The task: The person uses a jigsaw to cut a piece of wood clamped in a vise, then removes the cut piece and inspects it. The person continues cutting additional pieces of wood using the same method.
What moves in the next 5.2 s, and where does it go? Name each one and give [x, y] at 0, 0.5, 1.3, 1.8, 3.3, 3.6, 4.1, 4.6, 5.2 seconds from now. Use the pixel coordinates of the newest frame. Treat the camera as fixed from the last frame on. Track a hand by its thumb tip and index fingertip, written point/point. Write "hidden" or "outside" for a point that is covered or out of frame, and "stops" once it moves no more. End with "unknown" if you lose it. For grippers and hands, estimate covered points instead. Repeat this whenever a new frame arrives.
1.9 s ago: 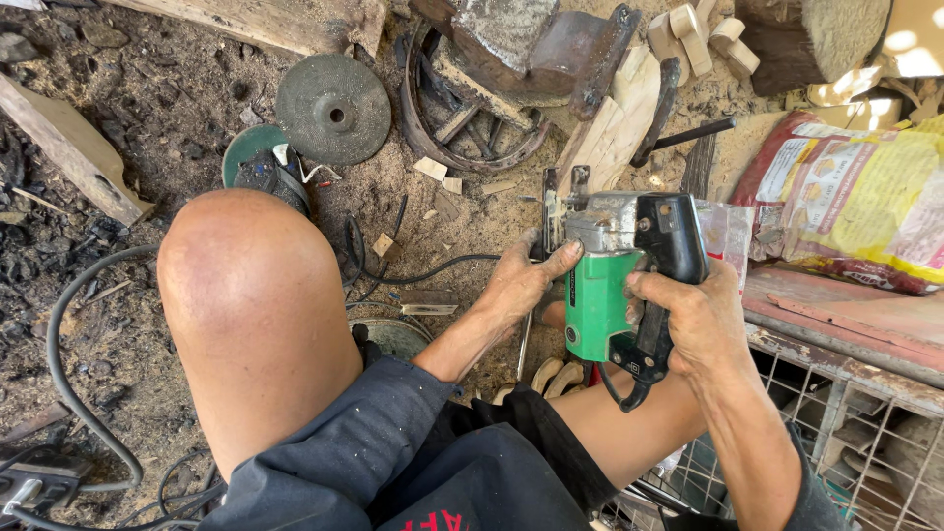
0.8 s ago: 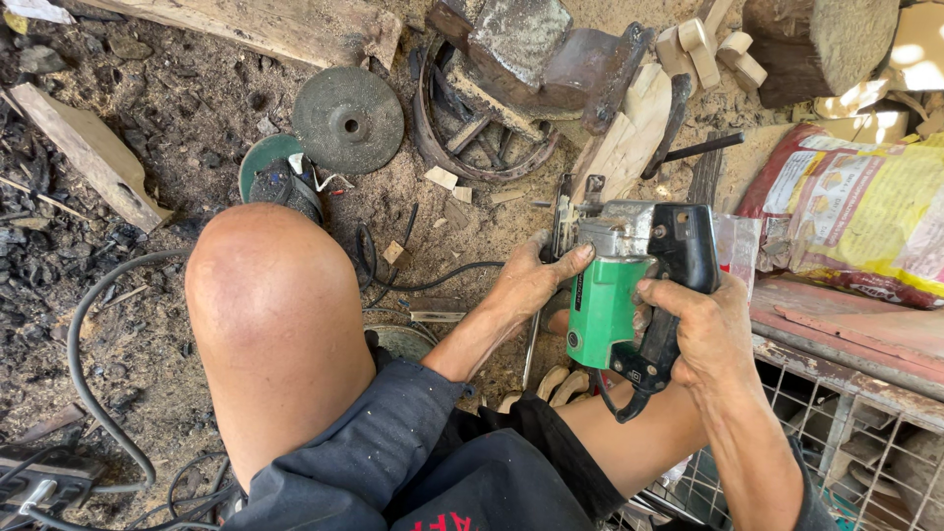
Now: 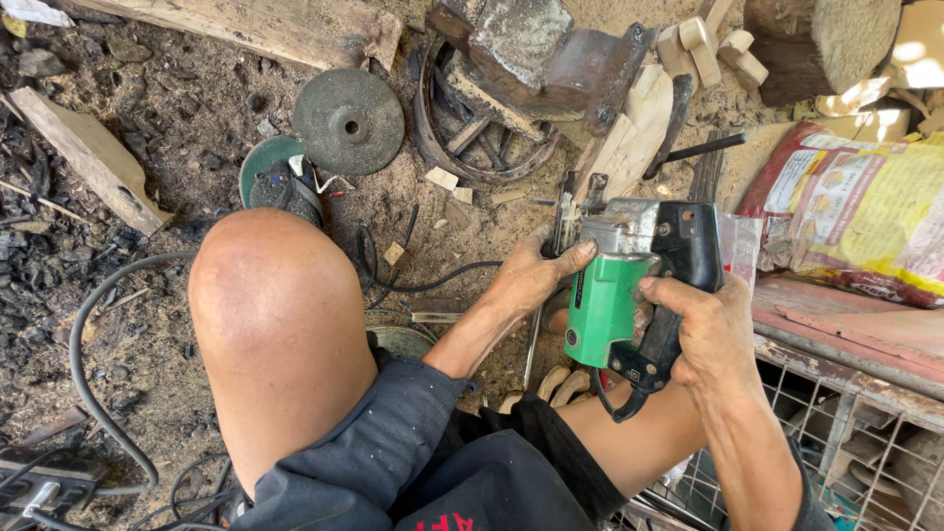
green and black jigsaw: [627, 283] [628, 279] [631, 277] [631, 277] [568, 368] [583, 372] [596, 376] [719, 376] [736, 302]
left hand: [593, 248]/[574, 236] [594, 248]/[575, 236] [595, 244]/[561, 227] [595, 243]/[563, 227] [525, 286]/[516, 279] [582, 226]/[565, 224] [595, 209]/[535, 174] [619, 197]/[551, 171] [635, 259]/[571, 183]
right hand: [649, 283]/[650, 274] [649, 282]/[650, 272] [651, 278]/[654, 268] [653, 279]/[653, 266] [563, 387]/[566, 370] [576, 398]/[579, 376] [597, 390]/[594, 372] [730, 399]/[728, 382] [752, 331]/[750, 308]

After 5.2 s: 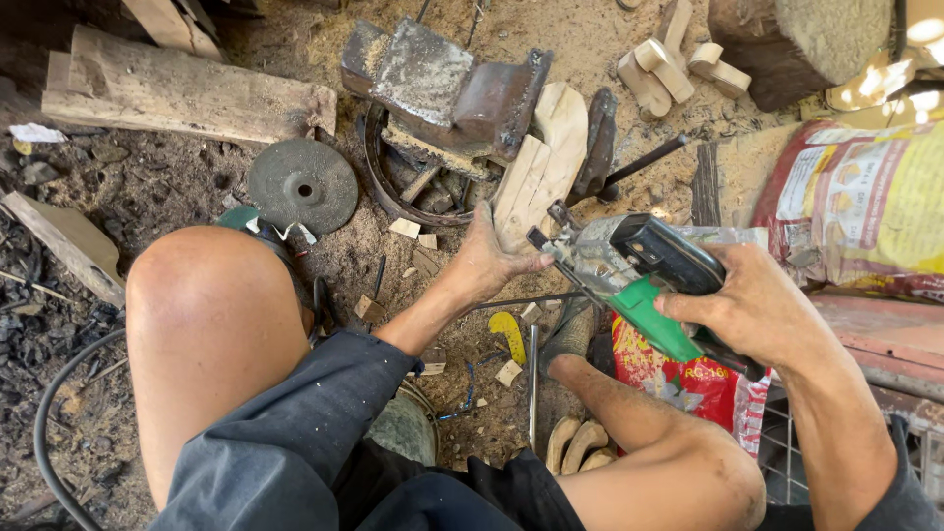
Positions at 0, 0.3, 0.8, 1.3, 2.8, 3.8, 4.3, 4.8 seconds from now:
green and black jigsaw: [646, 285] [638, 285] [638, 280] [645, 267] [614, 302] [619, 298] [629, 294] [624, 288]
right hand: [664, 311]/[664, 289] [654, 310]/[658, 294] [660, 304]/[659, 282] [672, 293]/[669, 265] [627, 324]/[630, 308] [638, 321]/[639, 306] [644, 316]/[653, 311] [645, 312]/[652, 305]

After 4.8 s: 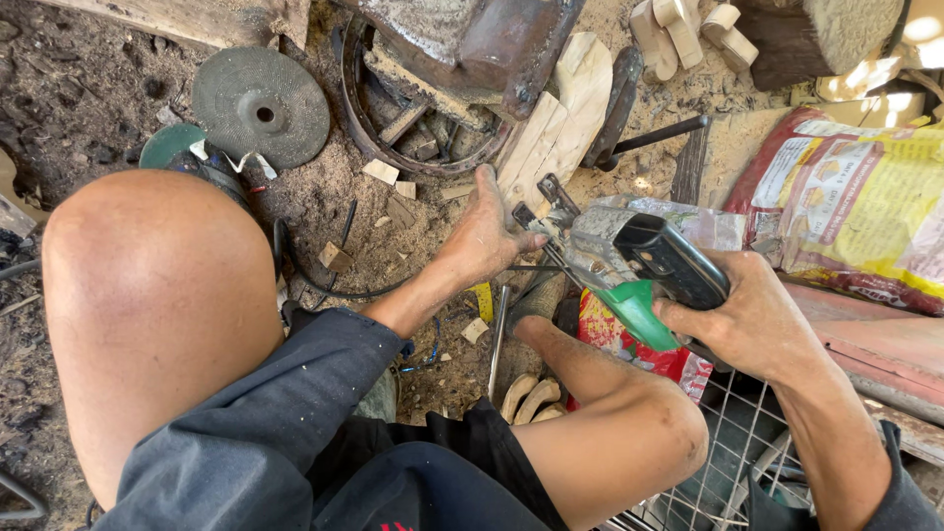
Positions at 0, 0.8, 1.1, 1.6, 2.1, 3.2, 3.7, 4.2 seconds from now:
green and black jigsaw: [634, 277] [633, 272] [631, 270] [627, 269] [616, 274] [599, 267] [596, 266] [588, 265]
left hand: [543, 239]/[479, 165] [545, 238]/[483, 166] [545, 240]/[485, 168] [548, 242]/[483, 166] [533, 240]/[482, 164] [525, 211]/[482, 166] [514, 198]/[482, 170] [511, 192]/[480, 167]
right hand: [659, 311]/[666, 303] [658, 302]/[667, 286] [655, 300]/[662, 281] [646, 297]/[662, 292] [630, 296]/[639, 286] [611, 287]/[621, 281] [605, 281]/[615, 276] [598, 273]/[603, 267]

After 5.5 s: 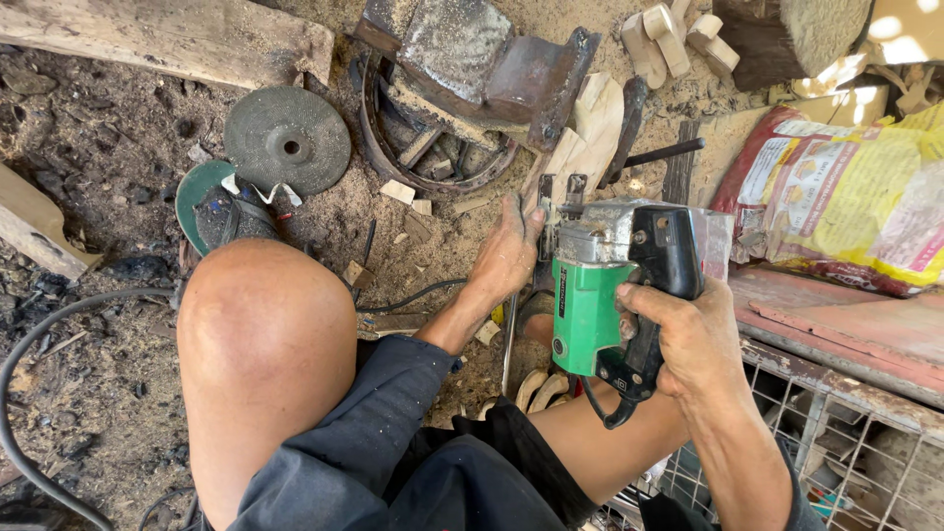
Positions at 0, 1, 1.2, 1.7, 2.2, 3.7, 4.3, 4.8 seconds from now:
green and black jigsaw: [612, 285] [608, 286] [605, 285] [620, 304] [646, 349] [555, 351] [520, 351] [507, 348]
curved pale wood block: [581, 142] [581, 142] [581, 142] [581, 142] [581, 142] [644, 374] [692, 426] [688, 431]
left hand: [539, 211]/[506, 197] [542, 205]/[516, 196] [541, 200]/[517, 194] [543, 201]/[516, 197] [540, 198]/[511, 185] [571, 294]/[609, 303] [645, 374]/[649, 330] [655, 414]/[637, 324]
right hand: [625, 291]/[628, 279] [628, 284]/[632, 271] [626, 283]/[630, 267] [643, 312]/[648, 297] [669, 371]/[670, 354] [532, 367]/[539, 344] [499, 395]/[488, 366] [488, 383]/[468, 355]

